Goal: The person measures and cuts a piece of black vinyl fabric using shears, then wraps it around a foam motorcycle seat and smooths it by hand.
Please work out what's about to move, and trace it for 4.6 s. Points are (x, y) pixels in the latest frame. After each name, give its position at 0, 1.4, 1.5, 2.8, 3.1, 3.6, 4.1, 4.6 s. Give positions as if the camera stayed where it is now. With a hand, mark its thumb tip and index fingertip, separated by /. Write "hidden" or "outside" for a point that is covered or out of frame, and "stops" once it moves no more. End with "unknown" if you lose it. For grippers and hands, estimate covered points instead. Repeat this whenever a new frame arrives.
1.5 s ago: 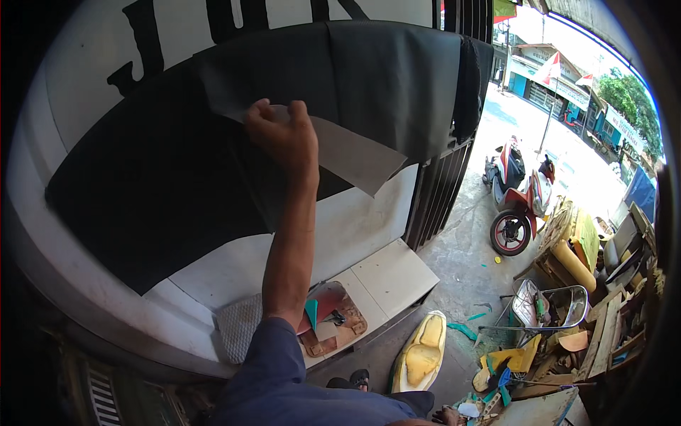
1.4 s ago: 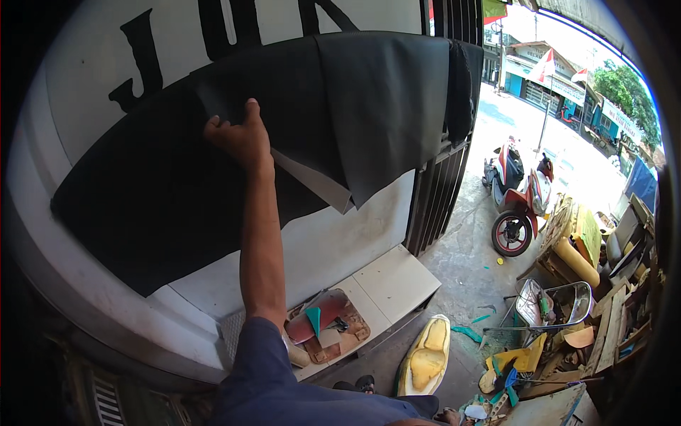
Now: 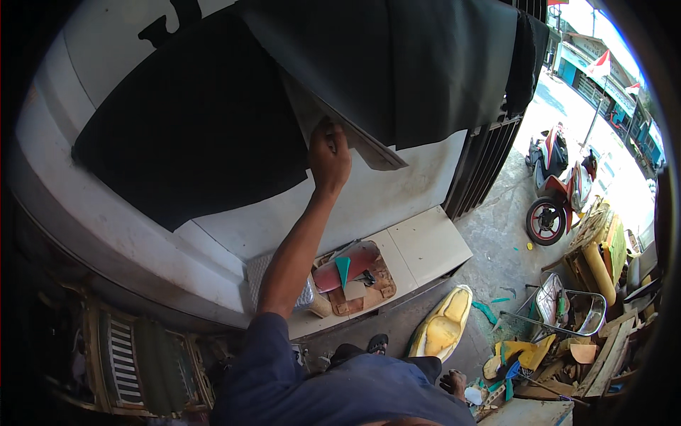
black vinyl sheet with blue backing: (191, 128) (191, 128) (191, 128) (184, 126) (179, 125) (181, 138) (198, 155) (193, 148)
dark vinyl sheet with gray backing: (335, 69) (364, 62) (356, 65) (358, 39) (335, 54) (328, 84) stops
left hand: (347, 133)/(328, 116) (340, 165)/(347, 146) (338, 164)/(349, 145) (285, 168)/(288, 162) (272, 199)/(276, 195) (287, 208)/(294, 196) (299, 257)/(290, 202) (283, 240)/(290, 219)
right hand: (452, 372)/(450, 372) (449, 174)/(445, 162) (433, 182)/(435, 164) (447, 160)/(447, 150) (413, 174)/(413, 166) (295, 236)/(301, 216) (315, 224)/(314, 233) (325, 226)/(318, 237)

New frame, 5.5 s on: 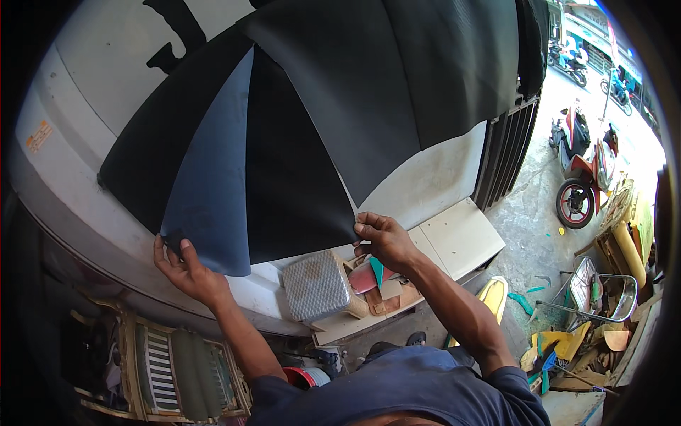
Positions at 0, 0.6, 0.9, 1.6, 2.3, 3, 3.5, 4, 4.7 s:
black vinyl sheet with blue backing: (202, 176) (131, 161) (125, 160) (184, 161) (171, 168) (189, 153) (240, 125) (135, 213) (272, 368)
dark vinyl sheet with gray backing: (346, 91) (346, 91) (329, 72) (344, 74) (352, 87) (300, 69) (370, 68) (342, 83) (325, 111)
dark gray vinyl sheet: (458, 69) (458, 69) (458, 69) (459, 54) (449, 25) (418, 51) (416, 58) (417, 69) (409, 75)
left hand: (181, 241)/(161, 235) (46, 178)/(54, 167) (34, 174)/(40, 164) (132, 240)/(126, 210) (186, 268)/(189, 234) (218, 20)/(209, 17) (84, 85)/(83, 86) (83, 272)/(81, 266) (257, 383)/(252, 375)
right hand: (355, 224)/(352, 227) (253, 126)/(282, 109) (250, 104)/(265, 70) outside/(309, 2) (272, 36)/(289, 21) outside outside outside (378, 370)/(370, 359)

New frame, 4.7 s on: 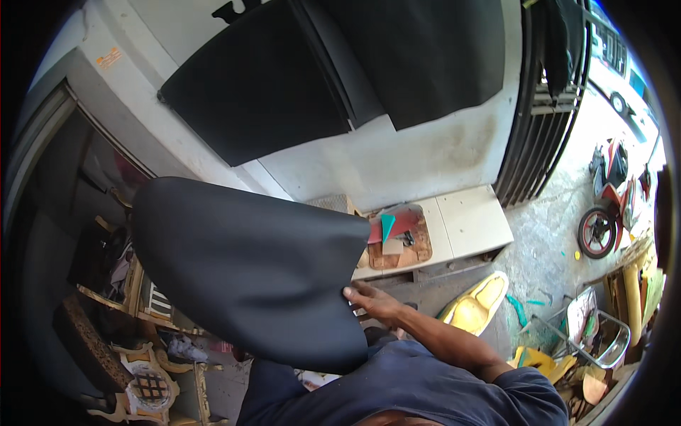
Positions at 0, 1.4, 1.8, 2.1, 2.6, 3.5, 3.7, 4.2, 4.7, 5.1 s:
black vinyl sheet with blue backing: (261, 272) (433, 361) (451, 382) (499, 342) (459, 342) (442, 347) (433, 353) (436, 350) stops
left hand: (245, 287)/(244, 282) (362, 312)/(365, 302) (405, 320)/(412, 312) (463, 273)/(471, 260) (414, 321)/(418, 318) (407, 345)/(405, 341) (410, 327)/(409, 327) (422, 318)/(422, 312) (424, 315)/(426, 309) (419, 319)/(417, 313)
right hand: (346, 291)/(347, 289) (489, 398)/(485, 378) (507, 392)/(504, 390) (550, 370)/(547, 365) (469, 389)/(468, 387) (429, 380)/(428, 381) (452, 376)/(453, 378) (474, 357)/(476, 355) (477, 356)/(477, 353) (472, 362)/(472, 360)

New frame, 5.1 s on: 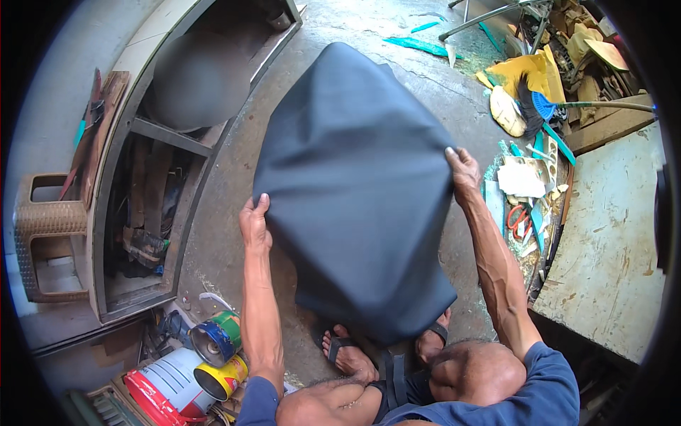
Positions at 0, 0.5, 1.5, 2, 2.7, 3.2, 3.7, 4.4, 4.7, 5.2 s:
black vinyl sheet with blue backing: (356, 192) (371, 189) (362, 225) (357, 234) (347, 196) (335, 199) (351, 202) (348, 201) (349, 214) (354, 239)
left hand: (269, 191)/(264, 188) (332, 209)/(298, 201) (302, 251)/(322, 241) (300, 252)/(274, 243) (397, 240)/(380, 207) (387, 239)/(371, 206) (299, 257)/(290, 249) (297, 248)/(298, 245) (302, 262)/(303, 261) (285, 264)/(286, 263)
right hand: (448, 149)/(442, 149) (396, 204)/(428, 182) (430, 204)/(417, 214) (425, 203)/(438, 189) (303, 90)/(319, 86) (311, 106)/(320, 82) (423, 228)/(425, 227) (425, 202)/(409, 212) (426, 214)/(424, 220) (434, 209)/(436, 215)

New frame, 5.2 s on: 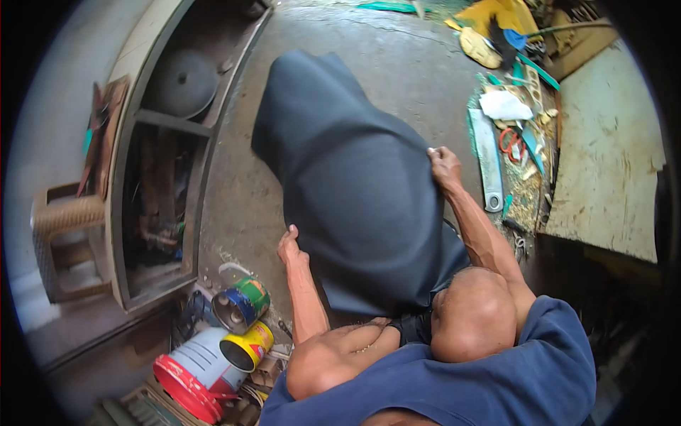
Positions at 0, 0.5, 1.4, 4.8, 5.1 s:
black vinyl sheet with blue backing: (356, 186) (357, 186) (356, 203) (343, 159) (346, 161)
left hand: (295, 221)/(296, 222) (303, 221)/(305, 223) (311, 222)/(319, 219) (367, 164)/(346, 138) (345, 181)/(324, 161)
right hand: (429, 146)/(433, 153) (417, 161)/(418, 163) (396, 144)/(384, 147) (288, 56)/(297, 53) (373, 112)/(377, 89)

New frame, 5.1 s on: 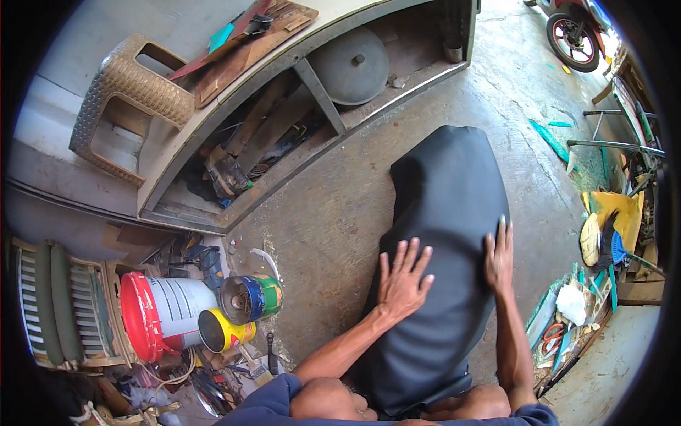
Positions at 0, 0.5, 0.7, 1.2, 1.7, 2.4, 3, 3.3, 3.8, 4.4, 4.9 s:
black vinyl sheet with blue backing: (442, 261) (450, 243) (457, 240) (458, 241) (458, 224) (439, 241) (431, 255) (431, 255) (431, 254) (436, 257) (428, 246)
left hand: (430, 277)/(426, 247) (411, 206)/(399, 190) (412, 252)/(403, 234) (438, 341)/(459, 312) (411, 309)/(436, 307) (280, 252)/(292, 231) (423, 245)/(423, 219) (434, 251)/(435, 226) (437, 255)/(440, 228) (436, 256)/(438, 227) (326, 193)/(314, 177)
right hand: (490, 237)/(505, 219) (500, 239)/(511, 231) (504, 261)/(510, 254) (484, 284)/(496, 274) (461, 297)/(471, 284) (555, 213)/(565, 220) (529, 285)/(533, 290) (532, 287)/(535, 293) (526, 288)/(525, 288) (463, 254)/(477, 232) (520, 269)/(539, 273)

